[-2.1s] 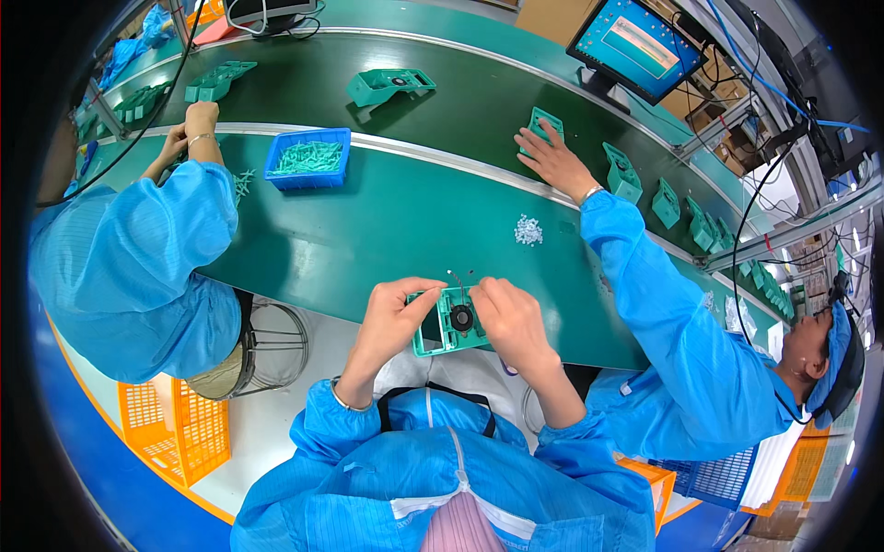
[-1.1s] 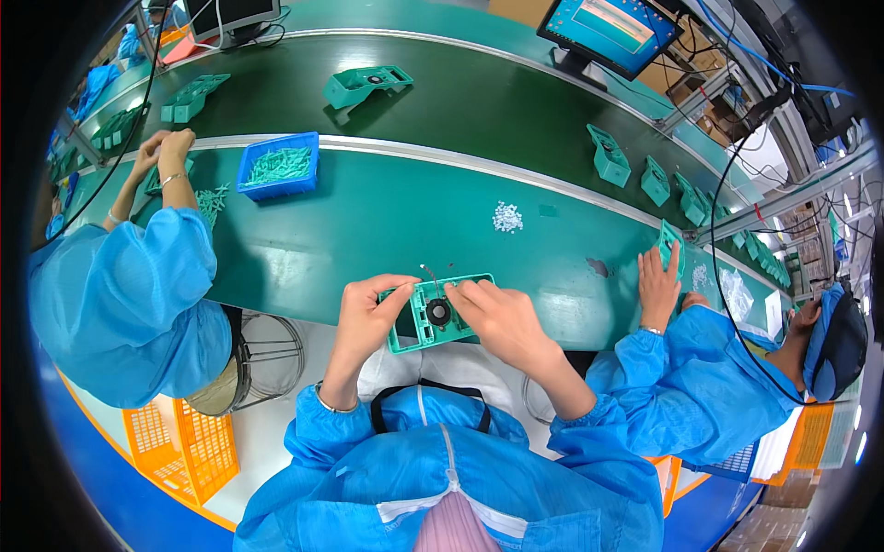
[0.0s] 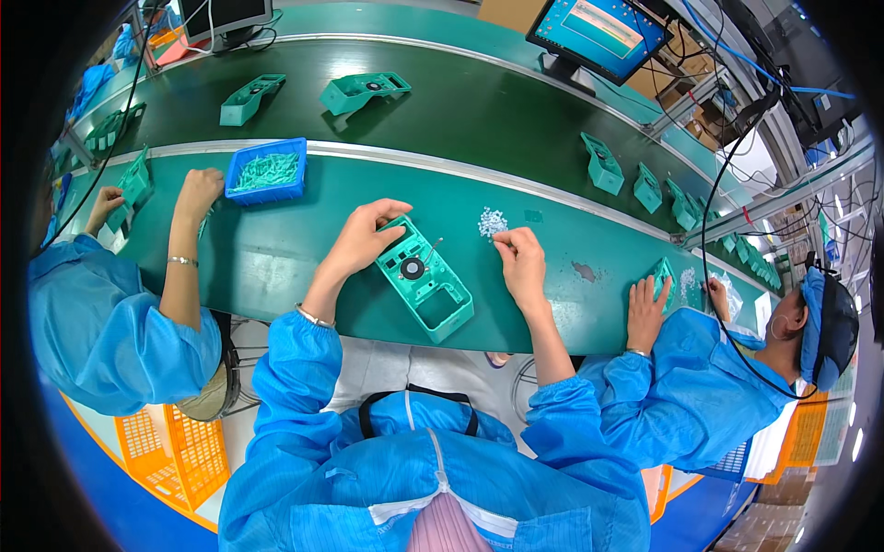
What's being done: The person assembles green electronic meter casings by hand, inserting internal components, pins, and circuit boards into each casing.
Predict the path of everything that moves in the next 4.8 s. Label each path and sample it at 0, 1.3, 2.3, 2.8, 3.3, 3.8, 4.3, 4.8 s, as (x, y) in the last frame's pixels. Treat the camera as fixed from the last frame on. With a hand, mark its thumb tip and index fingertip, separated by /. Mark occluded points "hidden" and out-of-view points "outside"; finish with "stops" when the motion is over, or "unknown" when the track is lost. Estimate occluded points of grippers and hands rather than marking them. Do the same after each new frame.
green meter casing: (421, 276) (418, 270) (426, 274) (425, 274) (427, 273) (429, 259) (523, 133) (535, 138)
left hand: (400, 231)/(409, 209) (444, 327)/(423, 326) (448, 325)/(419, 326) (447, 324)/(418, 326) (444, 327)/(418, 328) (434, 317)/(420, 306) (413, 310)/(419, 310) (414, 311)/(420, 311)
right hand: (498, 244)/(497, 241) (410, 252)/(410, 251) (411, 251)/(412, 251) (419, 264)/(414, 259) (469, 262)/(462, 240) (458, 328)/(452, 305) (525, 170)/(530, 148) (507, 187)/(508, 164)

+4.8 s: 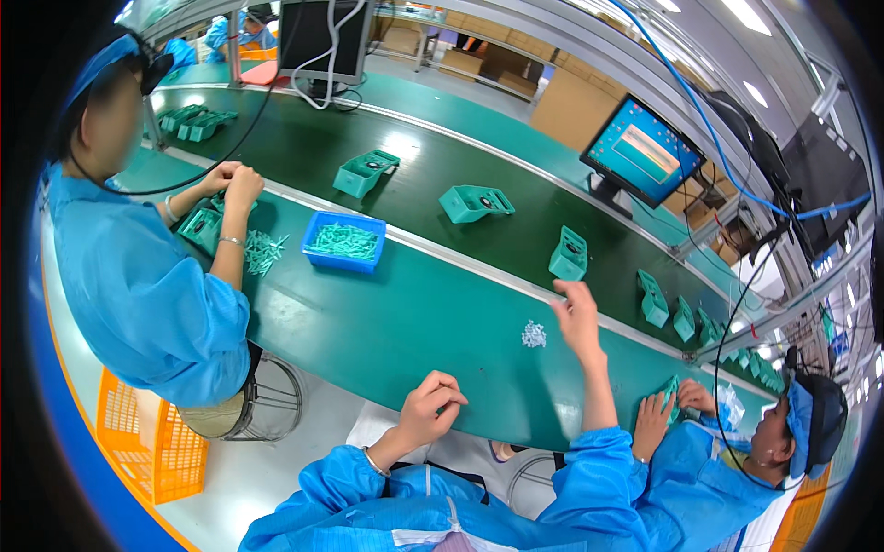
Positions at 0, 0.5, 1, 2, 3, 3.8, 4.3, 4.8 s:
green meter casing: (365, 172) (365, 172) (365, 172) (365, 172) (386, 180) (458, 183) (423, 361) (438, 365)
left hand: (455, 400)/(461, 401) (455, 403)/(461, 402) (456, 301)/(456, 298) (469, 295)/(471, 291) (406, 192)/(405, 184) (456, 207)/(462, 200) (450, 363)/(456, 354) (464, 385)/(463, 366)
right hand: (551, 305)/(556, 284) (482, 396)/(482, 387) (478, 394)/(480, 386) (491, 388)/(493, 386) (495, 382)/(493, 375) (494, 377)/(494, 374) stops

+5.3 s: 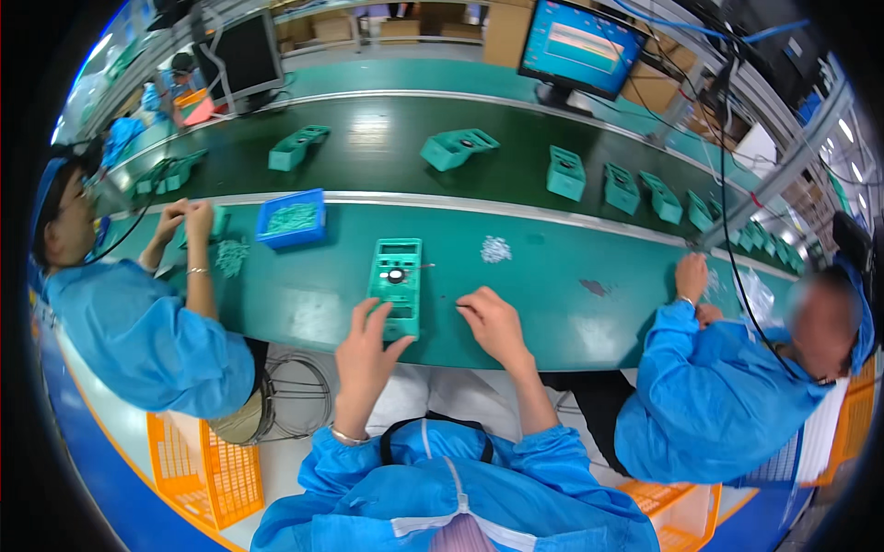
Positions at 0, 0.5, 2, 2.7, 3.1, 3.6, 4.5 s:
green meter casing: (395, 287) (420, 291) (429, 294) (429, 298) (435, 301) (421, 317) (411, 318)
left hand: (409, 341)/(390, 308) (426, 349)/(419, 321) (460, 354)/(454, 319) (399, 305)/(408, 239) (407, 318)/(419, 258) (426, 352)/(405, 288) (418, 351)/(403, 291)
right hand: (461, 310)/(461, 305) (500, 283)/(500, 281) (496, 294)/(497, 290) (494, 294)/(494, 291) (503, 289)/(503, 287) (451, 295)/(454, 295) (442, 303)/(441, 298)

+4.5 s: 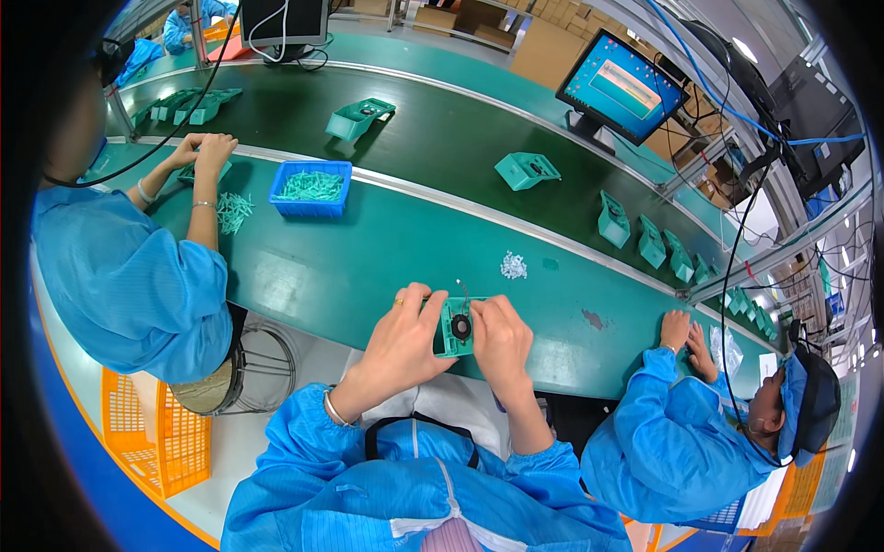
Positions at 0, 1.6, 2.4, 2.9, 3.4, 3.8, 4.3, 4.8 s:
green meter casing: (460, 327) (422, 307) stops
left hand: (447, 357)/(445, 296) (371, 282)/(403, 251) (432, 369)/(427, 342) (431, 361)/(428, 341) (431, 355)/(430, 343) (431, 356)/(431, 344) (430, 355)/(429, 344) (426, 355)/(424, 345)
right hand: (476, 312)/(477, 307) (503, 273)/(503, 270) (504, 272)/(503, 271) (503, 272)/(502, 270) (412, 279)/(412, 277) (412, 281)/(411, 278) (415, 298)/(413, 292) (507, 279)/(505, 262)

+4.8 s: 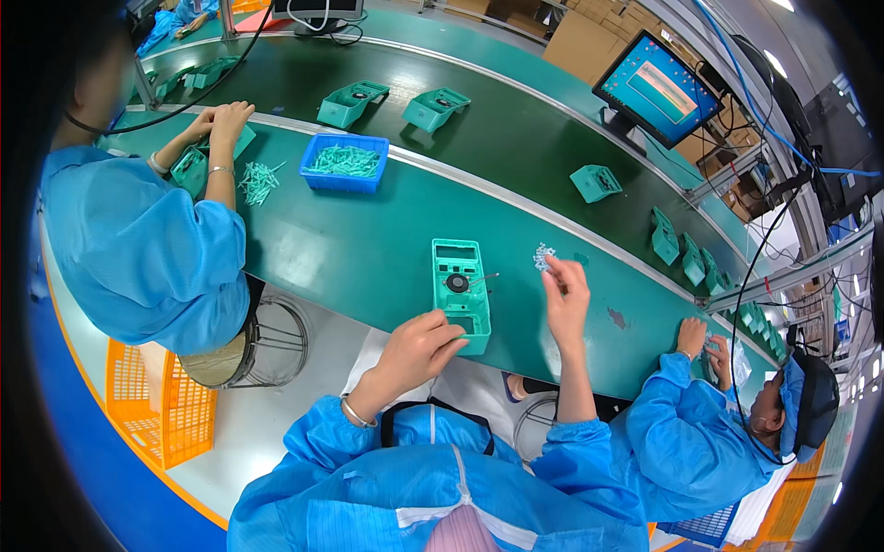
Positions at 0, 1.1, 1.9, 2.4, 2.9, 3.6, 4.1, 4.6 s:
green meter casing: (460, 294) (505, 244) (571, 172) (557, 163) stops
left hand: (462, 346)/(461, 336) (449, 306)/(446, 284) (515, 183)/(523, 163) (478, 235)/(487, 228) (487, 240)/(494, 238) (484, 231)/(491, 230) (464, 219)/(469, 216) (461, 216)/(467, 214)
right hand: (546, 275)/(546, 258) (569, 323)/(572, 313) (558, 319)/(561, 311) (558, 321)/(560, 313) (565, 325)/(567, 313) (478, 307)/(474, 285) (420, 282)/(418, 267) (421, 279)/(417, 266)

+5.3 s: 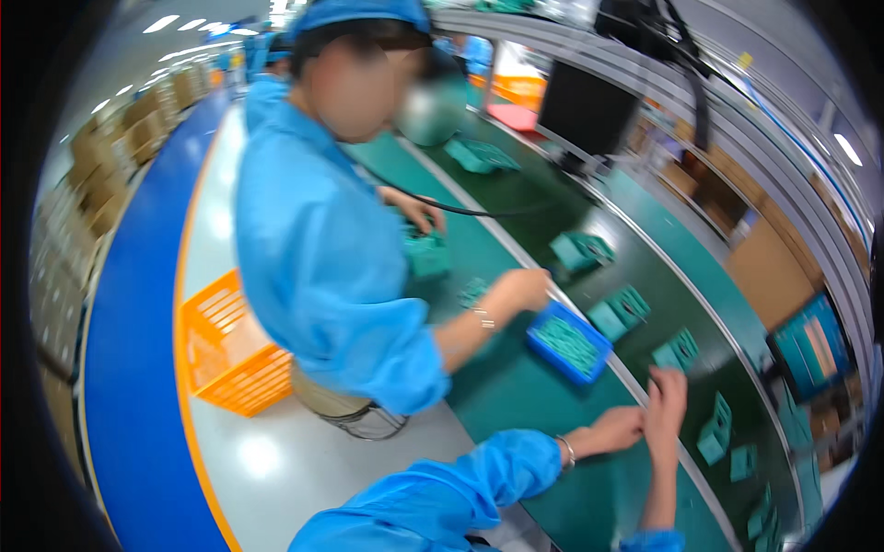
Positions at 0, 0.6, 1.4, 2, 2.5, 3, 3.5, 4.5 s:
green meter casing: (617, 313) (621, 316) (682, 375) (621, 508) (614, 504) stops
left hand: (638, 430)/(639, 426) (634, 439)/(629, 435) (635, 424)/(644, 421) (643, 459)/(653, 440) (636, 467)/(639, 462) (632, 464)/(636, 462) (630, 464)/(635, 465) (628, 468)/(634, 471)
right hand: (648, 388)/(651, 372) (609, 350)/(613, 331) (670, 412)/(678, 406) (602, 545)/(611, 533) (665, 531)/(679, 521) (658, 524)/(667, 517) stops

